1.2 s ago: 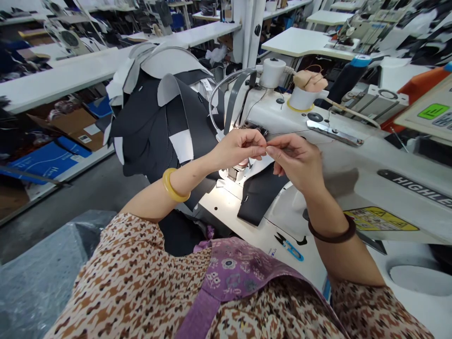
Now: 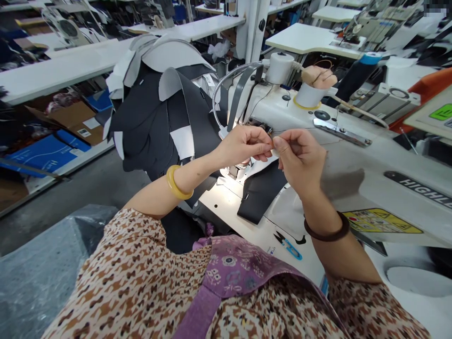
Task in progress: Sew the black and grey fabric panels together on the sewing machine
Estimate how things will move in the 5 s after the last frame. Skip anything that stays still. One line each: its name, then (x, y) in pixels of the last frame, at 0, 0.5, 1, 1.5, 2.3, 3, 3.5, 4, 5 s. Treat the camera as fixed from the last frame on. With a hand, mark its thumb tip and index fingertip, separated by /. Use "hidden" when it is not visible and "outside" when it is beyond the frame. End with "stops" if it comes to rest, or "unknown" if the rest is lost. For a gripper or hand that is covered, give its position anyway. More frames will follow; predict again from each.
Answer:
thin sewing thread: (273, 143) (272, 144) (272, 141) (291, 142) (202, 169) hidden hidden hidden hidden
left hand: (276, 149)/(268, 150) (270, 148)/(268, 149) (279, 143)/(267, 142) (274, 149)/(272, 147) (192, 175)/(199, 170) (209, 194)/(218, 192) (208, 192)/(218, 189) (208, 193)/(216, 189) (191, 153)/(198, 150)
right hand: (278, 137)/(280, 144) (271, 146)/(270, 152) (270, 145)/(280, 139) (308, 140)/(305, 148) (266, 217)/(260, 212) (222, 222)/(217, 215) unknown

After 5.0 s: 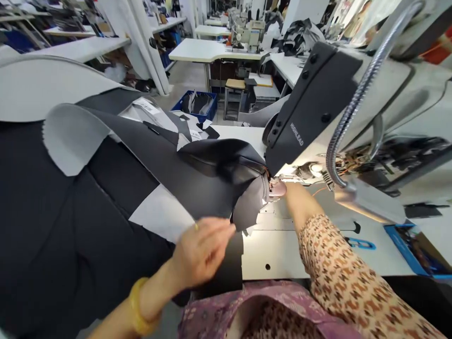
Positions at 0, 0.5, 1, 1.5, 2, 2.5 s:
blue thread snips: (359, 243) (359, 243) (359, 243) (359, 243) (349, 241) (297, 221)
joined black and grey fabric panels: (198, 179) (214, 196) (211, 222) (245, 252) (243, 259) (237, 261)
left hand: (222, 238)/(238, 227) (234, 168)/(241, 162) (210, 174)/(225, 160) (257, 211)/(255, 200) (248, 228)/(252, 224) (228, 230)/(237, 234)

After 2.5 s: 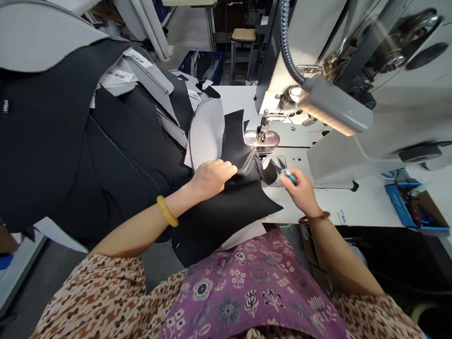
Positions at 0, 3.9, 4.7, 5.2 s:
blue thread snips: (285, 171) (302, 186) stops
joined black and grey fabric panels: (222, 195) (186, 144) (190, 151) (190, 151)
thin sewing thread: hidden hidden (274, 131) (271, 143)
left hand: (217, 173)/(225, 177) (236, 132)/(239, 133) (274, 131)/(271, 141) (270, 140)/(267, 147)

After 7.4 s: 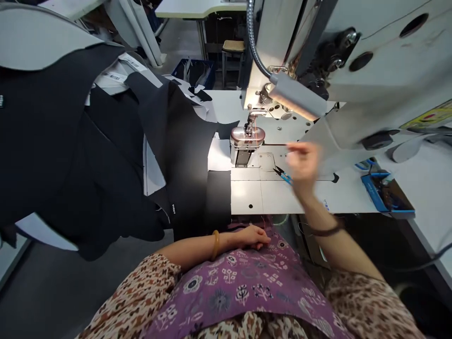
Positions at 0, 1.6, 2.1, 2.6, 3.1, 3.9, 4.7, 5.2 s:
blue thread snips: (284, 175) (268, 188) (350, 217) (342, 218) (337, 218) (310, 189) stops
thin sewing thread: hidden (254, 196) (262, 150) (254, 146) (256, 149) (246, 127) stops
left hand: (278, 241)/(267, 244) (254, 194)/(254, 199) (260, 158)/(264, 161) (258, 165)/(254, 171) (262, 172)/(260, 176) (242, 130)/(244, 134) stops
right hand: (272, 157)/(277, 152) (261, 190)/(262, 195) (328, 211)/(327, 219) unknown

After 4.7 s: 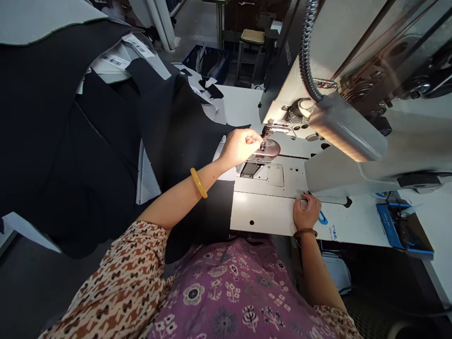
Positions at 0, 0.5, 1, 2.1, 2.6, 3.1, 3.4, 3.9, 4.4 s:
thin sewing thread: (263, 140) (263, 141) (264, 141) hidden hidden (276, 141) (267, 157) (264, 166) (256, 161)
left hand: (255, 145)/(260, 147) (255, 145)/(260, 147) (257, 144)/(260, 148) (272, 138)/(270, 143) (269, 138)/(262, 139) (262, 138)/(262, 140) (258, 150)/(260, 145) (260, 166)/(258, 165) (257, 175)/(257, 185)
right hand: (298, 200)/(301, 197) (298, 200)/(300, 197) (298, 200)/(301, 197) (266, 138)/(260, 136) unknown

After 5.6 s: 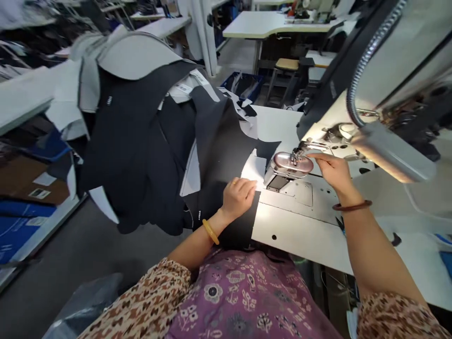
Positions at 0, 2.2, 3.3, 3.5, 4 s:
joined black and grey fabric panels: (222, 155) (266, 227) (268, 233) (268, 237) (266, 232)
right hand: (317, 160)/(305, 157) (317, 277)/(323, 286) (297, 254)/(293, 246) (302, 248)/(295, 245) (292, 242)/(295, 246)

